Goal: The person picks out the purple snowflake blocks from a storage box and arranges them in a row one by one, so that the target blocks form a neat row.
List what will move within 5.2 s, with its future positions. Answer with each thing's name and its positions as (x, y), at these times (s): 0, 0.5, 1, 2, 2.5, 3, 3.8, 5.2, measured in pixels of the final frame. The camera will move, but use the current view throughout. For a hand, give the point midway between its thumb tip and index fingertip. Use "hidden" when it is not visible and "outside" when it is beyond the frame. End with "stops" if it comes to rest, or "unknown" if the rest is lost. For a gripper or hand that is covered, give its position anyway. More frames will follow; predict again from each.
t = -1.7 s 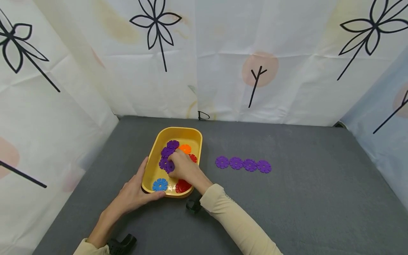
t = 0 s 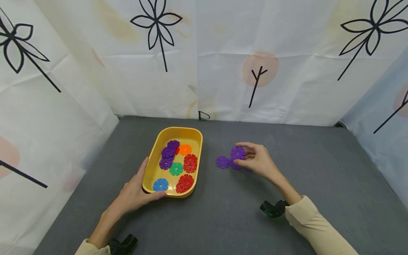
purple snowflake block: (238, 154) (283, 164) (280, 167) stops
right hand: (235, 155) (277, 163) (276, 169) (235, 154) (184, 154) (158, 165) (164, 172) (157, 166)

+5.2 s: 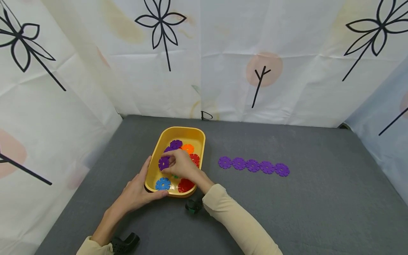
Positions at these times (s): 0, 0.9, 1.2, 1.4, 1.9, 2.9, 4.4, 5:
yellow storage box: (175, 161) (175, 161) (175, 161) (175, 161) (175, 161) (175, 164) (178, 171) (179, 171)
purple snowflake block: (164, 164) (204, 151) (230, 152) (255, 156) (295, 167) (295, 169) (297, 172) (297, 172)
purple snowflake block: (170, 153) (170, 153) (170, 153) (170, 153) (170, 153) (170, 153) (170, 153) (172, 162)
left hand: (156, 173) (157, 173) (156, 173) (157, 173) (157, 173) (158, 174) (160, 182) (161, 182)
right hand: (159, 165) (201, 152) (229, 153) (254, 155) (293, 167) (290, 164) (160, 145) (166, 164)

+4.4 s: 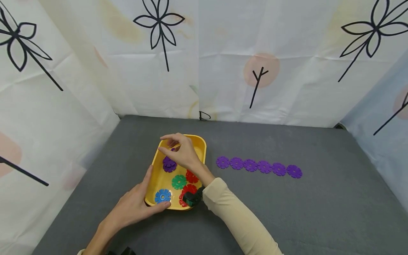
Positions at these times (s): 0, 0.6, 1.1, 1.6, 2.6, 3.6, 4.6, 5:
purple snowflake block: (169, 162) (171, 162) (171, 162) (172, 163) (171, 164) (171, 156) (255, 156) (296, 166)
right hand: (158, 145) (164, 164) (165, 164) (165, 165) (165, 168) (164, 157) (249, 156) (291, 166)

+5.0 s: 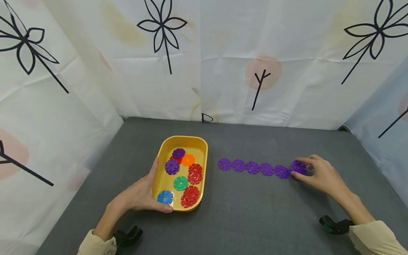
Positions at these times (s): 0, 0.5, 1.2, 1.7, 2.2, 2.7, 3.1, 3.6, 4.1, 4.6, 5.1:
purple snowflake block: (298, 168) (313, 175) stops
right hand: (293, 169) (309, 176) (308, 175) (297, 165) (239, 150) (185, 144) (171, 143) (168, 164) (169, 172) (170, 174) (170, 178)

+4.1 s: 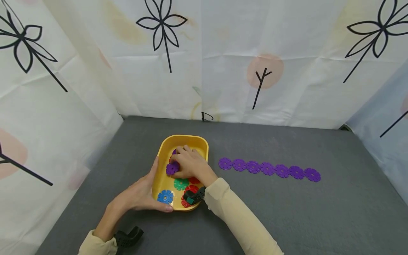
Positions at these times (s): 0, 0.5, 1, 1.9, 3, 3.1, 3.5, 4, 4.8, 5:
purple snowflake block: (172, 169) (172, 170) (171, 171) (172, 172) (174, 154) (178, 155) (193, 155) (223, 160) (313, 169) (326, 172)
right hand: (169, 171) (170, 173) (170, 177) (167, 175) (172, 156) (175, 156) (191, 157) (222, 161) (312, 168) (326, 171)

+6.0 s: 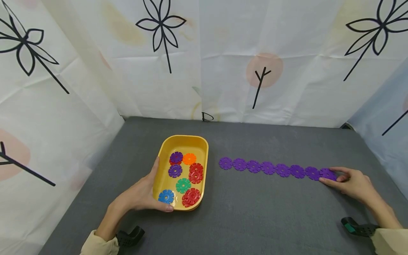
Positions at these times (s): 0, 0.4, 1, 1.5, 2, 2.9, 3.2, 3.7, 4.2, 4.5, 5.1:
right hand: (330, 174) (330, 173) (323, 169) (282, 155) (236, 149) (172, 144) (170, 149) (170, 172) stops

